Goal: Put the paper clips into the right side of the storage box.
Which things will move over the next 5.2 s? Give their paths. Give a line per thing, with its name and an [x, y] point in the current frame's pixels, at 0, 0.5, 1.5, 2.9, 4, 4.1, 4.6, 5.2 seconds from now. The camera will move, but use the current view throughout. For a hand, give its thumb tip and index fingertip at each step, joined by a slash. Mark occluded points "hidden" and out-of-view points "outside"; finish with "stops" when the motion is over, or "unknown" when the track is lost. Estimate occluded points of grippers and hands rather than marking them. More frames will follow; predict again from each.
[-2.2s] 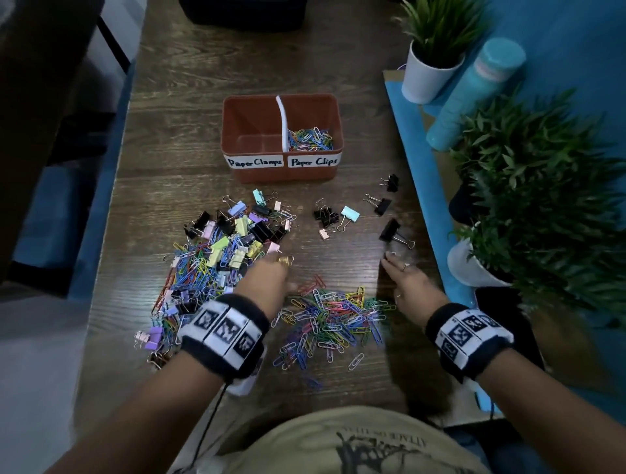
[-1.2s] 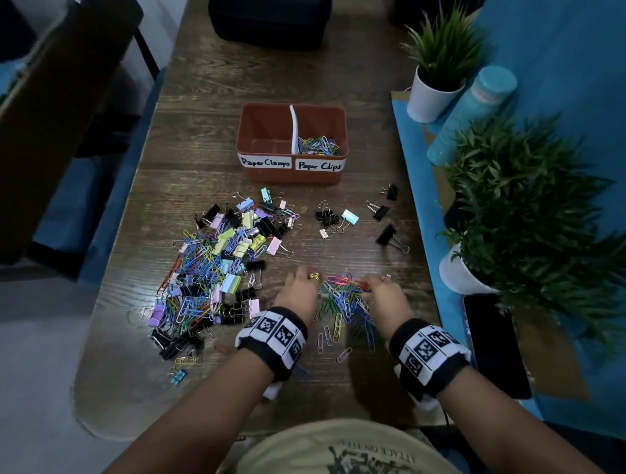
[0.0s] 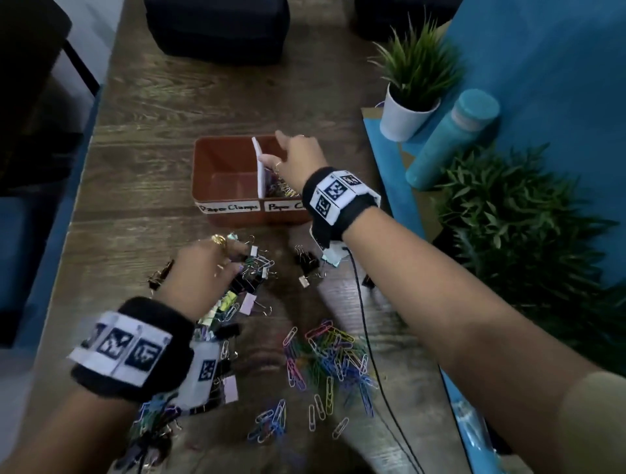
pile of colored paper clips: [333, 360] [326, 359] [318, 357] [320, 391] [310, 394] stops
handful of colored paper clips: hidden hidden [348, 292] [287, 192] hidden hidden hidden hidden
left hand: [239, 263]/[248, 250] [314, 403]/[301, 350] [301, 318]/[298, 318] outside/[287, 373] [296, 284]/[295, 281] [293, 224]/[292, 226] [276, 139]/[269, 157] [287, 361]/[298, 341]
right hand: [262, 156]/[280, 136] [329, 384]/[333, 330] [346, 298]/[345, 302] [358, 448]/[331, 360] [352, 328]/[356, 342] [348, 284]/[348, 294] [291, 139]/[293, 146] [332, 319]/[302, 291]

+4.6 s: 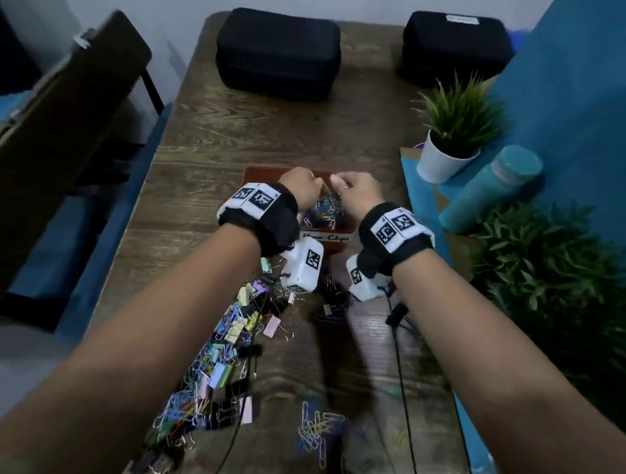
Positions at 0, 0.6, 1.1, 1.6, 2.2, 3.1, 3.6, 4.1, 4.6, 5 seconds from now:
pile of colored paper clips: [319, 428] [319, 428] [319, 428] outside outside stops
small teal binder clip: outside outside outside outside outside outside [292, 388] [337, 322] stops
small pale pink binder clip: hidden hidden hidden hidden [196, 469] [222, 457] [354, 328] stops
pink binder clip: [246, 409] [246, 409] [246, 409] [246, 409] [246, 409] [246, 409] [246, 409] [246, 409] [267, 374] [307, 366]
black binder clip: hidden hidden hidden hidden hidden hidden hidden [228, 410] [260, 373] [300, 344]
left hand: [318, 176]/[309, 191] [303, 391]/[315, 371] outside/[299, 417] outside/[204, 469] outside outside [277, 388]/[287, 378] outside/[210, 450] outside/[223, 462] outside/[273, 415]
right hand: [332, 177]/[333, 183] [351, 354]/[325, 321] [376, 431]/[386, 380] [315, 469]/[324, 401] outside/[228, 473] [219, 462]/[223, 437] [339, 337]/[351, 321] [294, 419]/[280, 417] [269, 403]/[249, 387] outside/[361, 390]

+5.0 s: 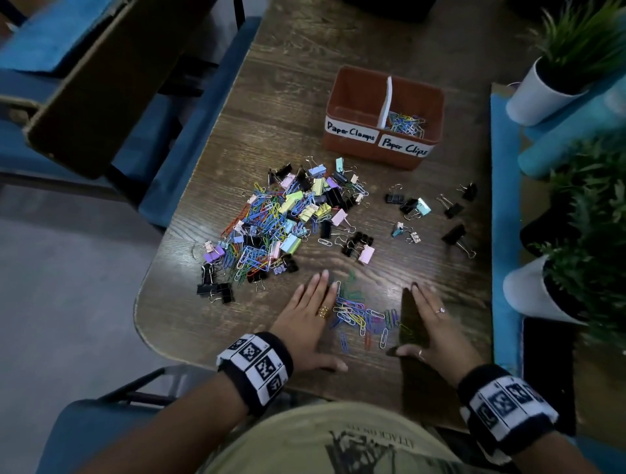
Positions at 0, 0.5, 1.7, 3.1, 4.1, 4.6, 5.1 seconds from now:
pile of colored paper clips: [362, 317] [363, 314] [418, 150] hidden hidden hidden hidden
left hand: [348, 365]/[334, 281] [349, 322]/[337, 295] [401, 167]/[380, 167] [327, 315]/[333, 298] [377, 344]/[373, 335] [357, 317]/[357, 307] [324, 332]/[326, 348]
right hand: [395, 349]/[410, 285] [361, 327]/[367, 289] [418, 240]/[417, 236] [394, 331]/[385, 297] [418, 361]/[408, 352] [416, 352]/[396, 330] [380, 361]/[374, 349]

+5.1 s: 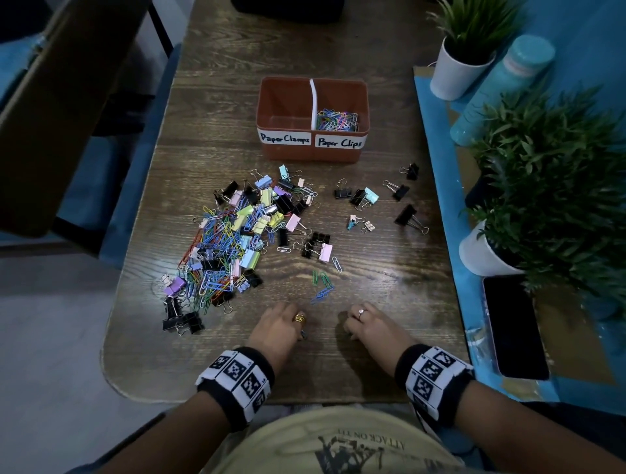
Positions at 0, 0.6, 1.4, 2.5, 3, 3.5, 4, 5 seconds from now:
small bunch of paper clips: [322, 286] [322, 286] [320, 283] [311, 293] [334, 288] [334, 291] hidden hidden
left hand: [297, 337]/[303, 353] [274, 339]/[276, 328] [311, 288]/[307, 281] [285, 295]/[287, 283] [278, 297]/[291, 296] [311, 321]/[307, 301] [301, 315]/[289, 314] [281, 256]/[275, 267]
right hand: [359, 352]/[351, 342] [362, 339]/[359, 340] [329, 273]/[321, 267] [338, 300]/[328, 290] [332, 291]/[326, 295] [319, 276]/[326, 297] [317, 303]/[313, 299] [302, 287]/[295, 269]

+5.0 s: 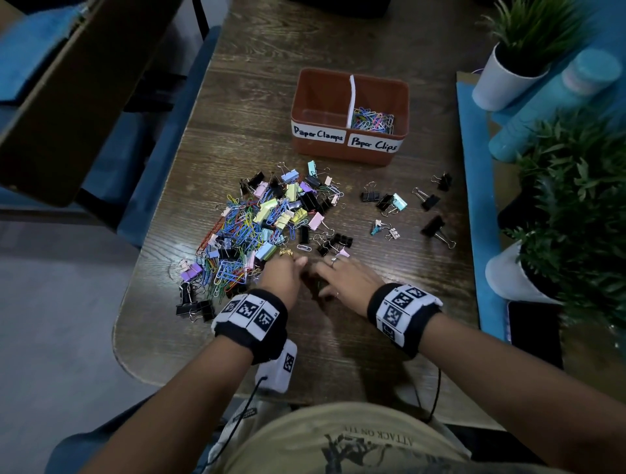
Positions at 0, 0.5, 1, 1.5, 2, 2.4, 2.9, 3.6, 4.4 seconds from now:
small blue binder clip: hidden hidden hidden hidden hidden hidden [329, 286] [364, 287] [401, 287]
black binder clip: hidden hidden hidden hidden hidden hidden [326, 271] [380, 261] [380, 261]
black binder clip: [206, 310] [206, 310] [206, 310] [206, 310] [206, 310] [216, 310] [278, 290] [286, 296] [309, 298]
black binder clip: [186, 309] [186, 309] [186, 309] [186, 309] [186, 309] [222, 301] [263, 292] [268, 291] [249, 286]
small bunch of paper clips: hidden hidden [398, 119] [374, 117] hidden hidden hidden hidden hidden
left hand: [301, 254]/[293, 265] [308, 251]/[297, 246] [363, 111]/[369, 128] [368, 77]/[365, 76] [200, 279]/[188, 253] [226, 313]/[208, 303] [263, 298]/[258, 282] [273, 304]/[277, 289] [237, 299]/[238, 282]
right hand: [319, 288]/[314, 269] [322, 282]/[323, 272] [398, 113]/[402, 123] [386, 109]/[389, 83] [263, 248]/[245, 246] [273, 266]/[262, 265] [340, 274]/[334, 272] [332, 303]/[321, 293] [311, 311]/[303, 298]

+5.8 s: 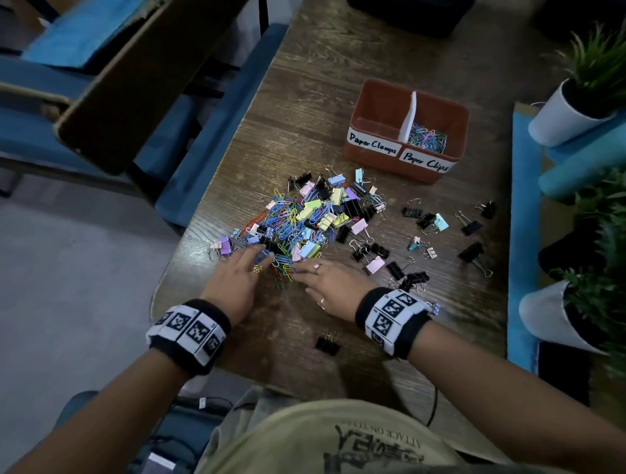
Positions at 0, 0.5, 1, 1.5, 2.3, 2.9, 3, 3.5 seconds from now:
tangle of colored paper clips: hidden [293, 295] [296, 296] [299, 292] [312, 283] [318, 283] [326, 263] [448, 106]
tangle of colored paper clips: hidden hidden [344, 293] [337, 296] [331, 296] [383, 289] [401, 259] [465, 109]
left hand: [240, 293]/[265, 266] [273, 325]/[293, 306] [277, 284]/[267, 259] [300, 318]/[292, 281] [307, 296]/[300, 292] [319, 272]/[312, 263] [340, 254]/[330, 249] [453, 126]/[427, 116]
right hand: [309, 288]/[292, 270] [327, 282]/[313, 273] [342, 310]/[334, 272] [327, 317]/[325, 271] [339, 298]/[330, 285] [374, 280]/[369, 277] [395, 250]/[392, 247] [467, 109]/[465, 108]

